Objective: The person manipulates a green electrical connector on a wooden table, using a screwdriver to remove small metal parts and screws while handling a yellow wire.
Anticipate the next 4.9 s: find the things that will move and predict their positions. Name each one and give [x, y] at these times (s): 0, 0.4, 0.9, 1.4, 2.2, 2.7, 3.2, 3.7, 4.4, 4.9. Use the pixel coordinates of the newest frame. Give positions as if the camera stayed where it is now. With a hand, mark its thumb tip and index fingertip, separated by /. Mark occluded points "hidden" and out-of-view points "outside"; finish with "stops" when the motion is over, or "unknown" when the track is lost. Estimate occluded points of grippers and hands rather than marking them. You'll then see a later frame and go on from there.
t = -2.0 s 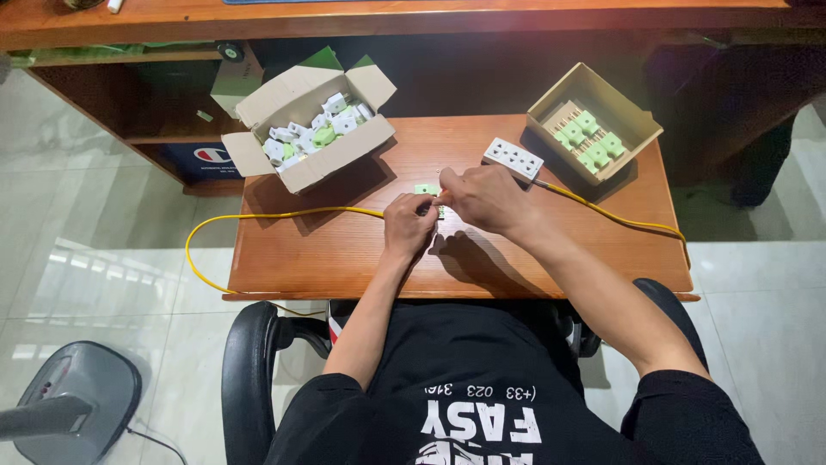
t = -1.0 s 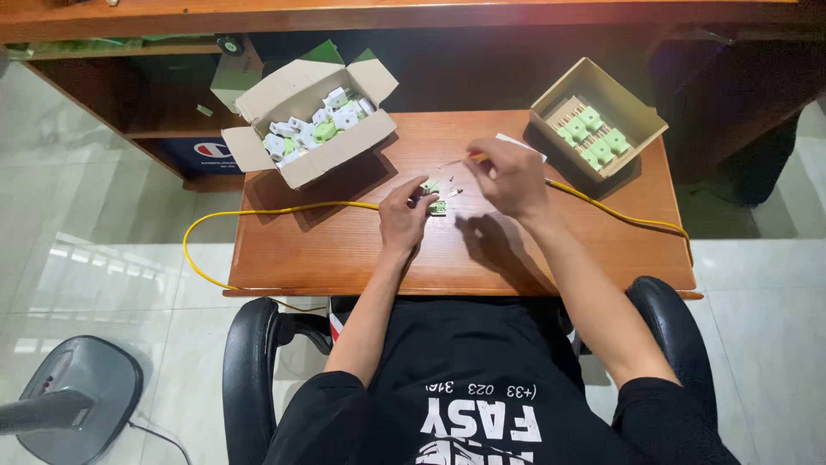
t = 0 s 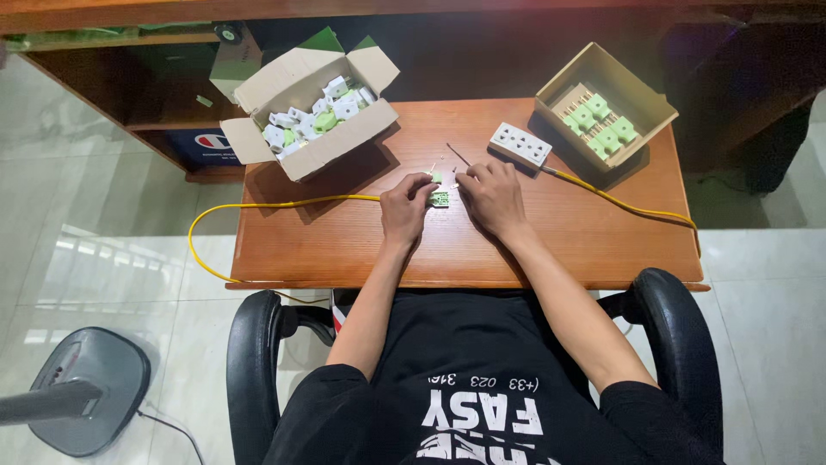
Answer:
left hand: [436, 184]/[432, 176] [438, 184]/[430, 179] [432, 184]/[436, 175] [438, 189]/[435, 173] [439, 184]/[440, 178] [439, 187]/[439, 184] [446, 193]/[447, 188] stops
right hand: [460, 181]/[458, 180] [461, 182]/[458, 176] [449, 183]/[437, 174] [456, 181]/[447, 177] [448, 192]/[442, 174] [454, 192]/[448, 180] [460, 189]/[453, 175] stops

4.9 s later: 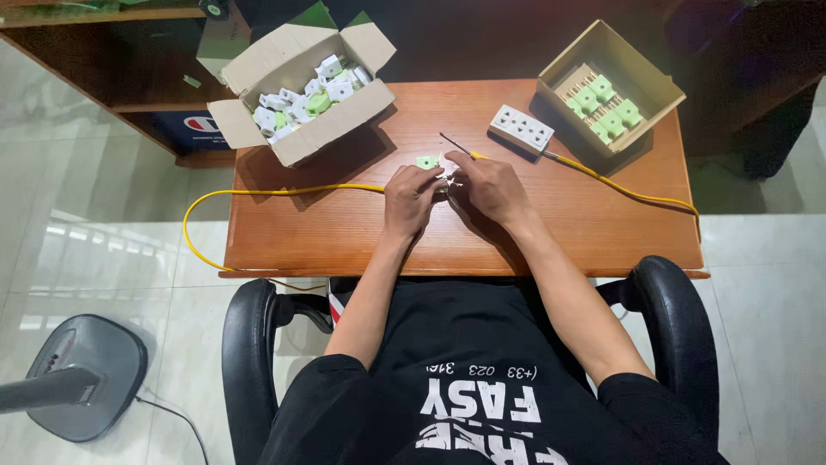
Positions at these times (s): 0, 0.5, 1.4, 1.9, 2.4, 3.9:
right hand: [459, 172]/[447, 158] [461, 171]/[445, 156] [453, 175]/[447, 166] [452, 176]/[447, 163] [457, 178]/[449, 176] [469, 175]/[463, 174]

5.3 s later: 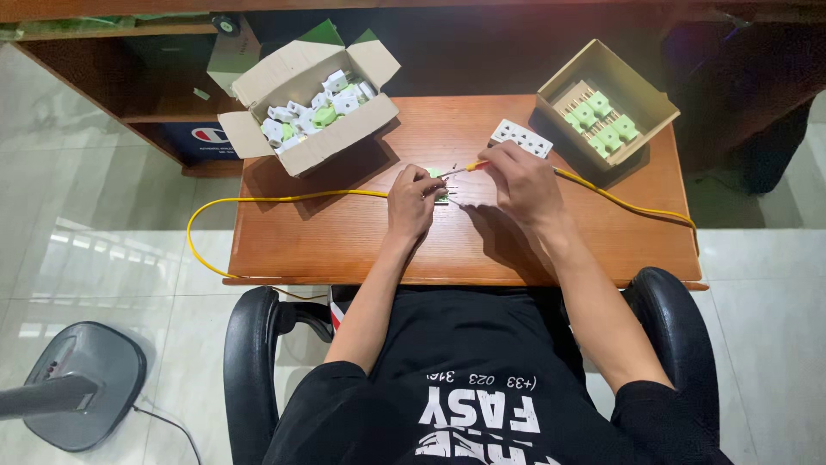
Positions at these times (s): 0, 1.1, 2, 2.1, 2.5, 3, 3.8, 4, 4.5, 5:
yellow-handled screwdriver: [471, 167] [461, 167] [462, 161] [463, 158] [461, 156] [459, 156] [457, 163] stops
metal plug pin: [450, 192] [450, 192] [450, 192] [449, 192] [453, 182] [458, 177] [458, 177] hidden hidden hidden
right hand: [483, 164]/[479, 160] [457, 166]/[470, 161] [452, 162]/[470, 150] [449, 162]/[474, 151] [458, 161]/[464, 149] [453, 159]/[467, 147] [453, 156]/[459, 141] stops

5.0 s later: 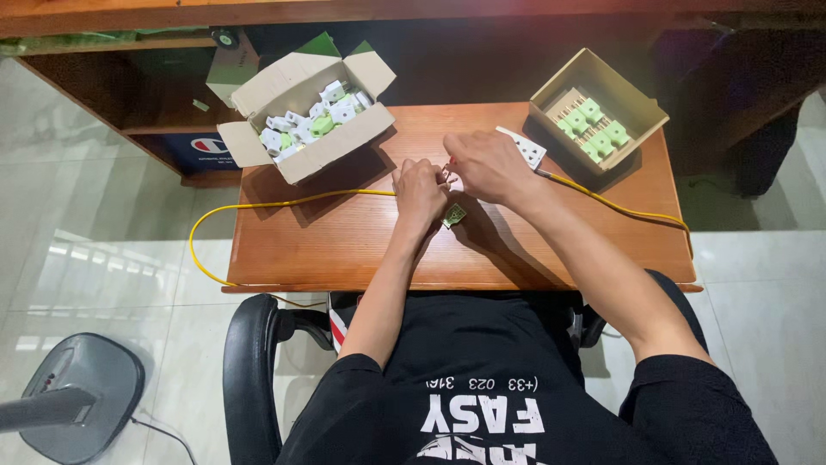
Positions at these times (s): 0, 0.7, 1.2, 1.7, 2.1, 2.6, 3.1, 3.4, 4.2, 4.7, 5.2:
yellow-handled screwdriver: [448, 167] hidden hidden [491, 167] [481, 168] [479, 159] stops
open green plug housing base: [454, 216] [454, 216] [454, 216] [454, 216] [454, 216] [454, 216] [454, 188] stops
metal plug pin: hidden hidden hidden [433, 157] [434, 157] [444, 165] [454, 187] [460, 200] [455, 198] [457, 196] hidden
left hand: [447, 188]/[441, 187] [450, 190]/[443, 187] [446, 189]/[442, 187] [437, 190]/[434, 176] [429, 182]/[429, 171] [429, 182]/[433, 164] [437, 207]/[440, 194] [448, 223]/[452, 217] [438, 219]/[450, 210] [448, 218]/[457, 213] [442, 223]/[454, 217]
right hand: [447, 166]/[453, 152] [443, 169]/[445, 149] [437, 167]/[452, 156] [489, 182]/[487, 169] [484, 190]/[486, 175] [452, 171]/[452, 171] [465, 192]/[464, 194] [472, 199]/[470, 203] [466, 211]/[471, 206] [473, 212]/[471, 210] [465, 196]/[461, 203]

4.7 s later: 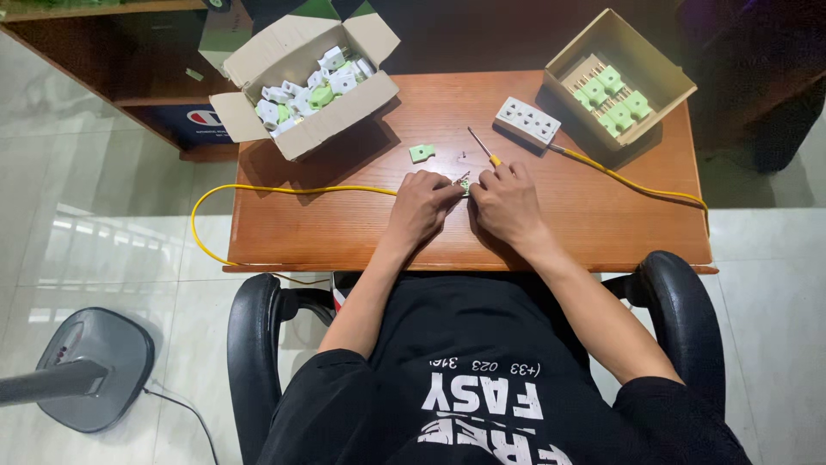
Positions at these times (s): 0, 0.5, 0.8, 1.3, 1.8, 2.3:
right hand: [480, 193]/[478, 191] [471, 176]/[467, 183] [475, 176]/[465, 184] [466, 192]/[468, 189] stops

